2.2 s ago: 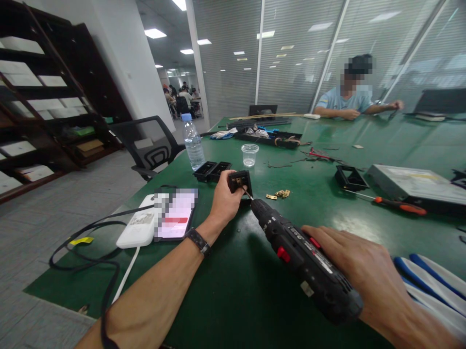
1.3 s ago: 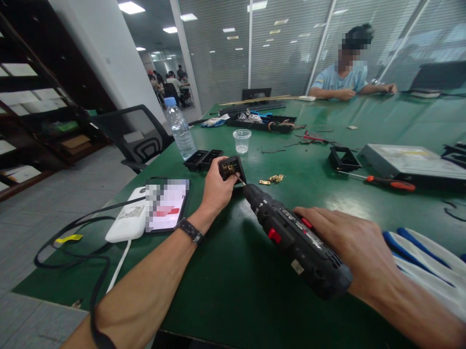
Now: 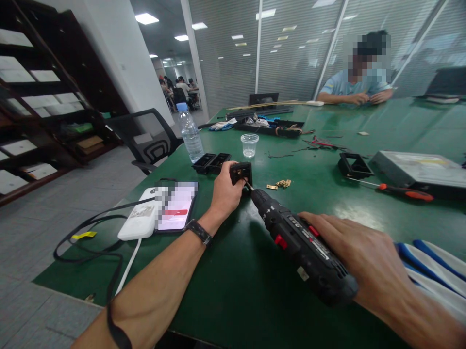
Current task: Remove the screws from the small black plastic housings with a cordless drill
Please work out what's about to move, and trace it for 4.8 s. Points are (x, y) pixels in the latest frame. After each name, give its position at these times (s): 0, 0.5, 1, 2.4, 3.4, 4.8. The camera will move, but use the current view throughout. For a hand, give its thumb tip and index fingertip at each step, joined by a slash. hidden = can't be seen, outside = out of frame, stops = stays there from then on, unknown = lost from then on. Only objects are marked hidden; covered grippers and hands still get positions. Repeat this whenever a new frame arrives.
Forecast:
right hand: (318, 248)/(300, 223) (318, 251)/(299, 224) (321, 251)/(303, 228) (319, 246)/(303, 223) (317, 251)/(302, 228) (318, 249)/(305, 236)

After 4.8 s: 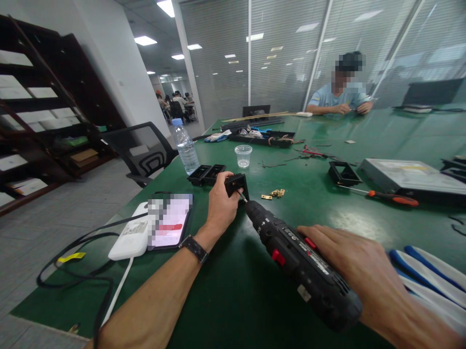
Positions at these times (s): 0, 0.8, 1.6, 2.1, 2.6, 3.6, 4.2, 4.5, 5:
right hand: (313, 260)/(300, 247) (315, 261)/(298, 241) (314, 260)/(299, 241) (314, 258)/(299, 240) (314, 262)/(299, 243) (307, 264)/(299, 245) (314, 262)/(299, 244) (315, 265)/(295, 239) (317, 263)/(297, 238)

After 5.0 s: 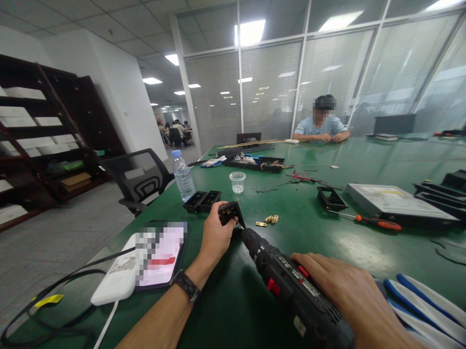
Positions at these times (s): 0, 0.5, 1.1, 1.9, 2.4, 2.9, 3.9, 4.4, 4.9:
right hand: (314, 299)/(292, 270) (308, 296)/(291, 268) (309, 298)/(290, 273) (306, 300)/(290, 269) (304, 300)/(290, 267) (305, 301)/(290, 267) (305, 299)/(288, 271) (305, 297)/(288, 271) (304, 292)/(288, 273)

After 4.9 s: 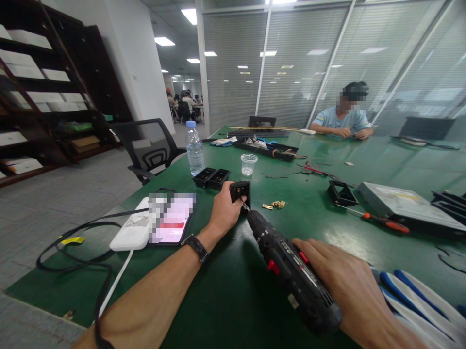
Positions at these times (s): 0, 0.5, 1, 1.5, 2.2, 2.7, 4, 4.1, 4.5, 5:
black and red cordless drill: (290, 269) (289, 269) (290, 266) (291, 266) (286, 270) (279, 271) stops
right hand: (305, 269)/(291, 251) (303, 273)/(295, 258) (307, 271)/(292, 247) (306, 272)/(293, 250) (304, 273)/(291, 253) (304, 271)/(282, 249) (306, 272)/(287, 260) (306, 272)/(285, 257) (308, 273)/(284, 256) (308, 273)/(280, 245)

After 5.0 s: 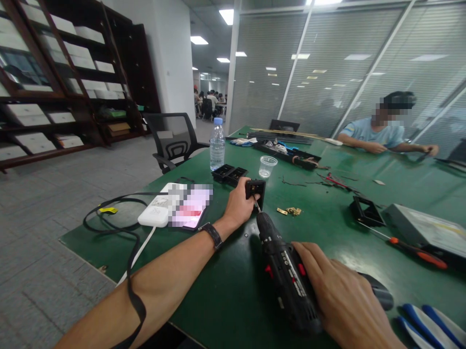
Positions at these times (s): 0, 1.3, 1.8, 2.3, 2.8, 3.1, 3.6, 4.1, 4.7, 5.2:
right hand: (319, 282)/(293, 249) (312, 282)/(286, 243) stops

